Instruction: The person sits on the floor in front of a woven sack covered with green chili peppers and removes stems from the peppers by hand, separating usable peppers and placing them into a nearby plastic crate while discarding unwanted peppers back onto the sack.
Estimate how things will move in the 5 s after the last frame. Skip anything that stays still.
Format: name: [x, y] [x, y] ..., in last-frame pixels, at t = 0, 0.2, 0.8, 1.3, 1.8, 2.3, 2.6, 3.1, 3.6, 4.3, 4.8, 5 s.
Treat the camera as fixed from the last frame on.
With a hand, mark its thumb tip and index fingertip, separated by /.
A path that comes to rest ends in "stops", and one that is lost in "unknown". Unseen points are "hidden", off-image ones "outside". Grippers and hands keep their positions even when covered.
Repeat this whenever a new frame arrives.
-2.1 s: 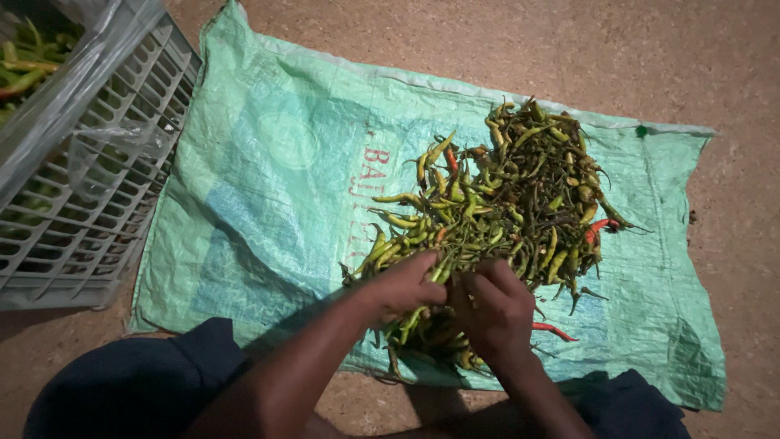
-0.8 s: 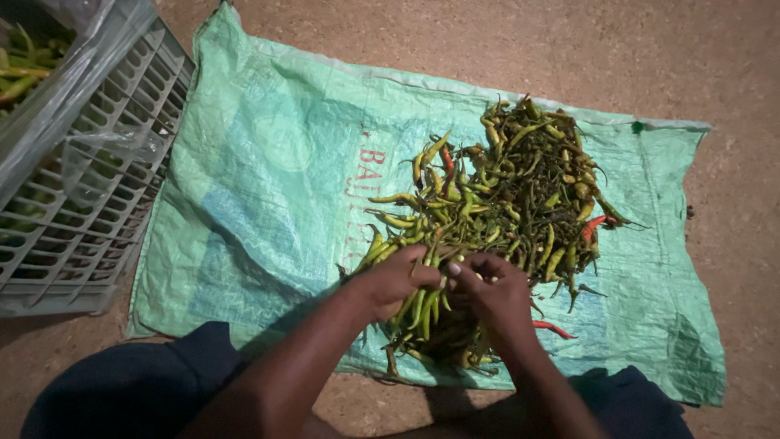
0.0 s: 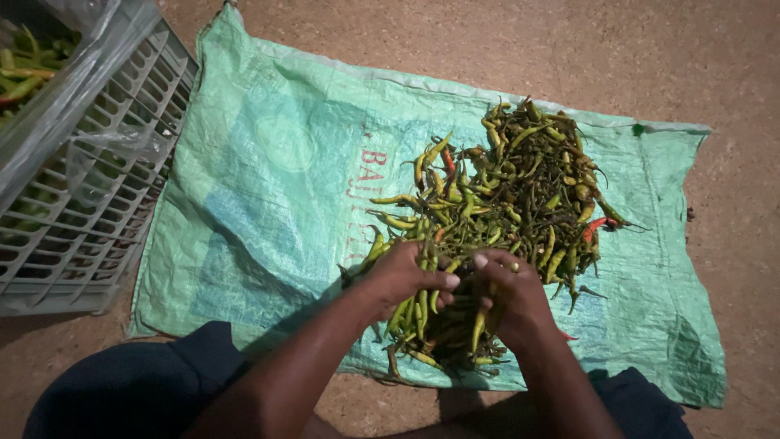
bunch of green chili peppers: [418, 305] [414, 307] [414, 304] [412, 303] [416, 309] [415, 311] [425, 303] [421, 304] [429, 298] [435, 295] [440, 294] [442, 291]
small bunch of green chili peppers: [484, 315] [483, 314] [485, 299] [486, 287] [489, 309] [484, 302] [483, 286] [475, 288] [483, 283] [493, 288] [505, 282] [509, 280]
left hand: [453, 280]/[445, 264] [453, 284]/[444, 269] [451, 275]/[446, 274] [458, 268]/[455, 264] [462, 296]/[450, 265] [457, 310]/[444, 271] [454, 317]/[444, 282] [447, 299]/[440, 273] [431, 288]/[427, 256] [437, 313]/[442, 268] [440, 311]/[458, 262] [453, 315]/[460, 260]
right hand: [484, 259]/[475, 258] [471, 266]/[467, 262] [479, 271]/[481, 270] [471, 269]/[464, 257] [479, 266]/[477, 268] [462, 280]/[455, 276] [458, 289]/[454, 286] [450, 290]/[445, 273] [454, 277]/[453, 270] [470, 276]/[465, 275] [457, 286]/[461, 278] [480, 264]/[486, 261]

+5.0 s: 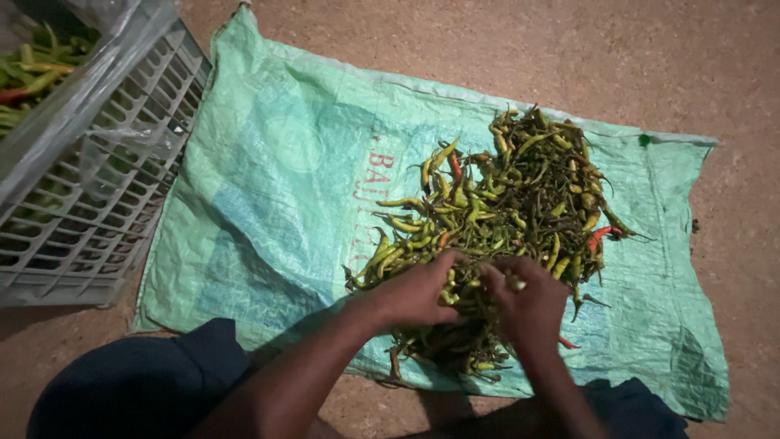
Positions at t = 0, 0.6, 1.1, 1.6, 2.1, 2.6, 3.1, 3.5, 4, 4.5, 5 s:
bunch of green chili peppers: [445, 295] [447, 297] [447, 297] [422, 287] [428, 287] [463, 313] [444, 321] [428, 268] [91, 73] hidden hidden
small bunch of green chili peppers: [512, 287] [496, 300] [491, 302] [507, 319] [516, 308] hidden hidden hidden hidden hidden hidden
left hand: [454, 320]/[463, 265] [460, 329]/[476, 261] [458, 328]/[475, 272] [454, 264]/[455, 270] [439, 232]/[470, 247] [457, 258]/[474, 278] [464, 277]/[467, 291] [437, 233]/[449, 231] [24, 20]/[72, 14] unknown
right hand: [483, 269]/[489, 267] [473, 307]/[462, 297] [464, 309]/[456, 302] [501, 280]/[500, 279] [518, 253]/[516, 260] [505, 261]/[479, 269] [517, 267]/[483, 243] [515, 256]/[479, 265] [529, 238]/[500, 251] [523, 237]/[497, 248] [520, 239]/[509, 247]

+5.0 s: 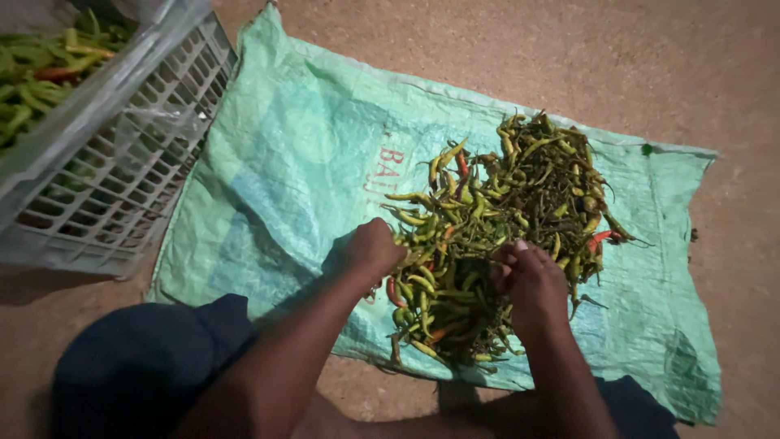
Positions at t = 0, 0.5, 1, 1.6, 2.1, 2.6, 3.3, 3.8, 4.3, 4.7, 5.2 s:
bunch of green chili peppers: hidden [376, 193] [415, 222] [431, 225] [446, 227] [453, 261] [458, 269] [467, 262] [466, 287] [469, 282] [412, 209]
left hand: [401, 249]/[386, 241] [389, 203]/[369, 199] [401, 223]/[409, 211] [435, 249]/[443, 239] [468, 245]/[470, 240] [468, 279]/[465, 286] [470, 278]/[470, 283] [479, 282]/[474, 288] [471, 318]/[469, 309] [482, 299]/[471, 301] [435, 212]/[423, 217]
right hand: [522, 242]/[511, 250] [518, 244]/[510, 249] [500, 251]/[494, 255] [457, 279]/[455, 246] [474, 268]/[467, 257] [484, 271]/[484, 271] [489, 265]/[492, 259] [521, 245]/[497, 251] [473, 290]/[468, 285] [487, 264]/[501, 266] [456, 305]/[452, 286]

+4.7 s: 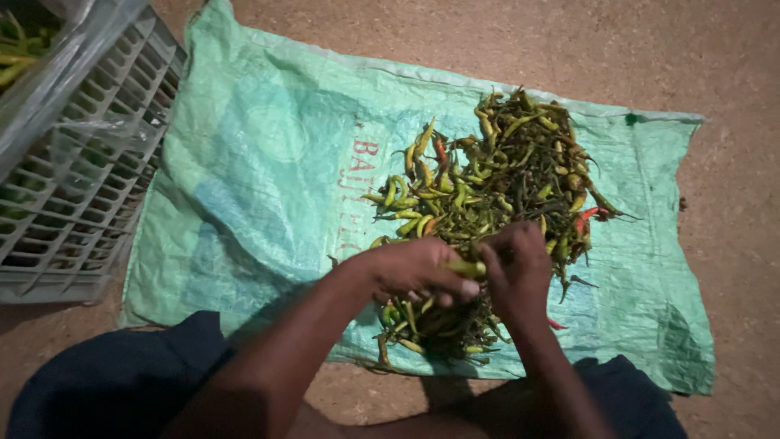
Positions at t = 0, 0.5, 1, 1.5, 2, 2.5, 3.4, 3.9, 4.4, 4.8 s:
bunch of green chili peppers: [458, 270] [395, 199] [441, 245] [441, 249] [444, 248] [431, 222] [408, 215] [439, 235] [418, 219] [411, 221]
left hand: [472, 287]/[462, 288] [419, 200]/[407, 206] [446, 268]/[443, 261] [454, 271]/[450, 271] [461, 268]/[454, 265] [446, 224]/[447, 224] [430, 200]/[430, 208] [466, 253]/[469, 239] [435, 218]/[437, 209] [426, 210]/[426, 202]
right hand: [476, 250]/[490, 250] [449, 293]/[443, 274] [463, 269]/[463, 262] [474, 261]/[477, 259] [494, 243]/[505, 253] [493, 241]/[489, 233] [466, 269]/[463, 257] [473, 262]/[470, 264] [514, 241]/[511, 236] [485, 258]/[486, 247]

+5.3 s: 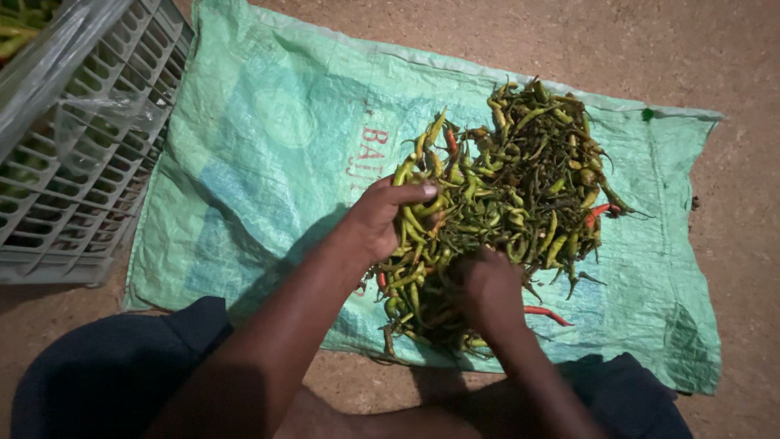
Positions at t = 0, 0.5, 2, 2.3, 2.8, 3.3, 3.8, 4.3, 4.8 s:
bunch of green chili peppers: [412, 205] [416, 215] [422, 207] [416, 209] [441, 238] [447, 245] [448, 250] [434, 220] [450, 216]
long green chili pepper: hidden hidden hidden hidden [468, 264] [461, 291] [444, 285] hidden hidden
left hand: [430, 188]/[430, 183] [431, 220]/[437, 210] [439, 200]/[439, 196] [442, 190]/[437, 201] [465, 244]/[467, 237] [469, 264]/[466, 248] [468, 268]/[466, 249] [455, 218]/[461, 209] [472, 233]/[468, 212]
right hand: [449, 282]/[454, 269] [483, 264]/[483, 266] [613, 243]/[615, 237] [560, 249]/[578, 242] [500, 250]/[495, 254] [488, 251]/[485, 255] [483, 255]/[483, 254] [474, 252]/[467, 251] [485, 249]/[478, 265]

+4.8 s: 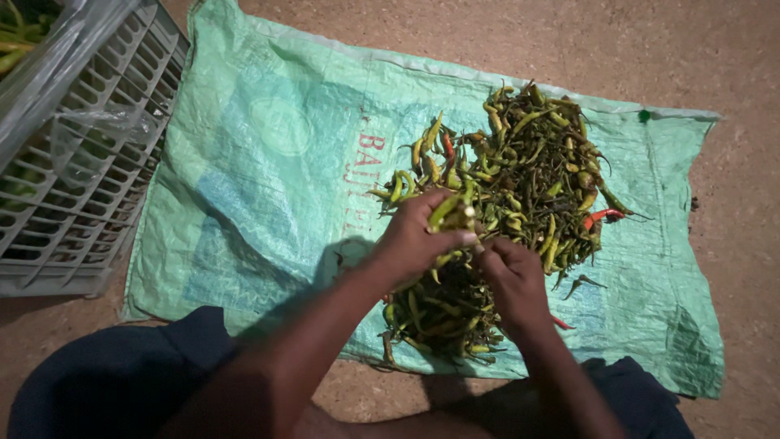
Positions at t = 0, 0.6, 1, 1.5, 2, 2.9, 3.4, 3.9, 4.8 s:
bunch of green chili peppers: [448, 221] [413, 202] [419, 206] [440, 232] [423, 218] [433, 218] [442, 233] [442, 229] [412, 201]
curved green chili pepper: hidden hidden [543, 225] [477, 235] [456, 240] [458, 230] [477, 244] hidden hidden
left hand: [471, 238]/[467, 216] [427, 186]/[431, 175] [438, 193]/[439, 186] [470, 238]/[461, 222] [445, 207]/[434, 199] [456, 205]/[454, 207] [458, 240]/[456, 235] [457, 237]/[462, 222] [427, 197]/[422, 192]
right hand: [484, 253]/[478, 269] [526, 234]/[536, 228] [521, 241]/[538, 228] [472, 260]/[471, 256] [476, 266]/[476, 264] [526, 220]/[509, 231] [507, 237]/[490, 237] [515, 243]/[534, 258] [442, 265]/[446, 235]

